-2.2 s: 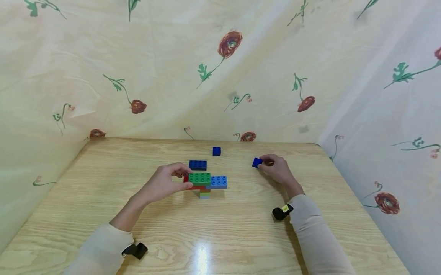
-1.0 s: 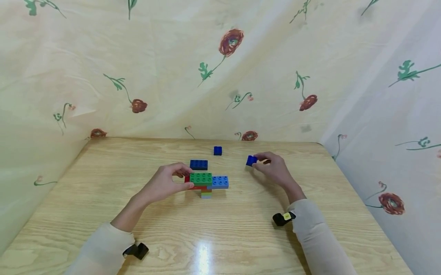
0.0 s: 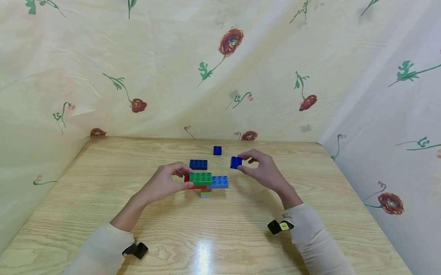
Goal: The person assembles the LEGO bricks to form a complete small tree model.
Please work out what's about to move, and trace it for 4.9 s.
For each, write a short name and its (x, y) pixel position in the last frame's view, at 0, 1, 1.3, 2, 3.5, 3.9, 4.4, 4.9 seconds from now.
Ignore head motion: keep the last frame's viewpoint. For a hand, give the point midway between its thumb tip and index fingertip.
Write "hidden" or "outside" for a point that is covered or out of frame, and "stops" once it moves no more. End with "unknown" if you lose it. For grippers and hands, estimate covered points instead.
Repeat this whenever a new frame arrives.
small square blue LEGO brick: (236, 163) (218, 177) stops
left hand: (200, 179) (200, 179) (200, 179) (200, 180) (202, 179) (198, 172) (198, 156) (200, 161)
right hand: (245, 163) (227, 177) (226, 178) (225, 178) (227, 179) stops

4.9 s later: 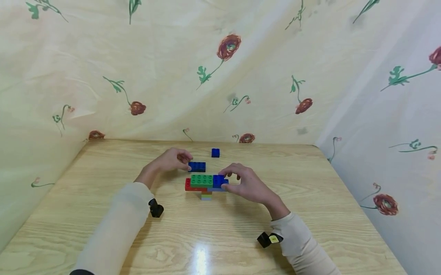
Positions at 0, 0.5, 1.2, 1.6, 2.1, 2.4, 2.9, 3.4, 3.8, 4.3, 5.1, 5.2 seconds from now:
long dark blue LEGO brick: (197, 167) (196, 166) (195, 161) (197, 160) (201, 162) (204, 168) (205, 173) stops
left hand: (199, 163) (197, 166) (196, 162) (197, 161) (200, 163) (203, 169) (205, 173) stops
right hand: (227, 181) (230, 183) (230, 182) (230, 181) (229, 180) (227, 179) (225, 178) (224, 172) stops

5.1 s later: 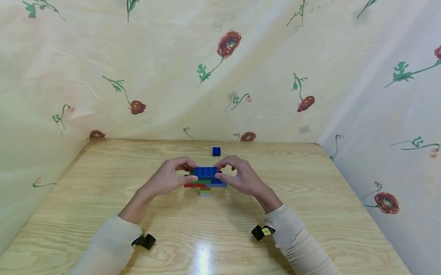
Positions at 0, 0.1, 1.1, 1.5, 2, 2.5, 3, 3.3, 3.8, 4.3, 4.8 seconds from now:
small square blue LEGO brick: (216, 151) (216, 151) (216, 151) (216, 151) (216, 151) (215, 151) (217, 151) (219, 150) (221, 150) (217, 156) (210, 163)
right hand: (222, 172) (222, 172) (230, 158) (229, 151) (229, 145) (223, 149) (224, 151) (226, 150) (229, 150) (226, 156) (219, 164)

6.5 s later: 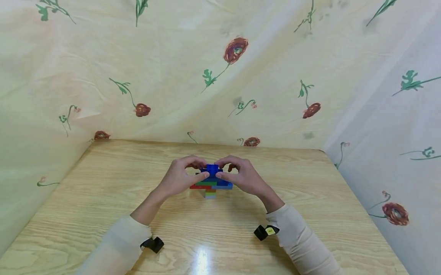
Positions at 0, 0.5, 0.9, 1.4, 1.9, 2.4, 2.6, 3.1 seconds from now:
multicolored LEGO tree assembly: (210, 185) (211, 185) (210, 185) (211, 182) (211, 176) (214, 173) (213, 174) hidden
small square blue LEGO brick: (222, 183) (222, 184) (221, 184) (221, 179) (224, 169) (221, 168) (221, 169) hidden
long dark blue LEGO brick: (212, 178) (211, 179) (211, 178) (212, 172) (213, 165) (213, 161) (214, 163) hidden
small square blue LEGO brick: (212, 170) (212, 170) (212, 171) (212, 165) (213, 157) (213, 156) (213, 157) hidden
left hand: (215, 170) (215, 171) (215, 171) (215, 168) (214, 164) stops
right hand: (223, 170) (222, 171) (223, 171) (226, 170) (227, 165) (226, 160) (226, 162) unknown

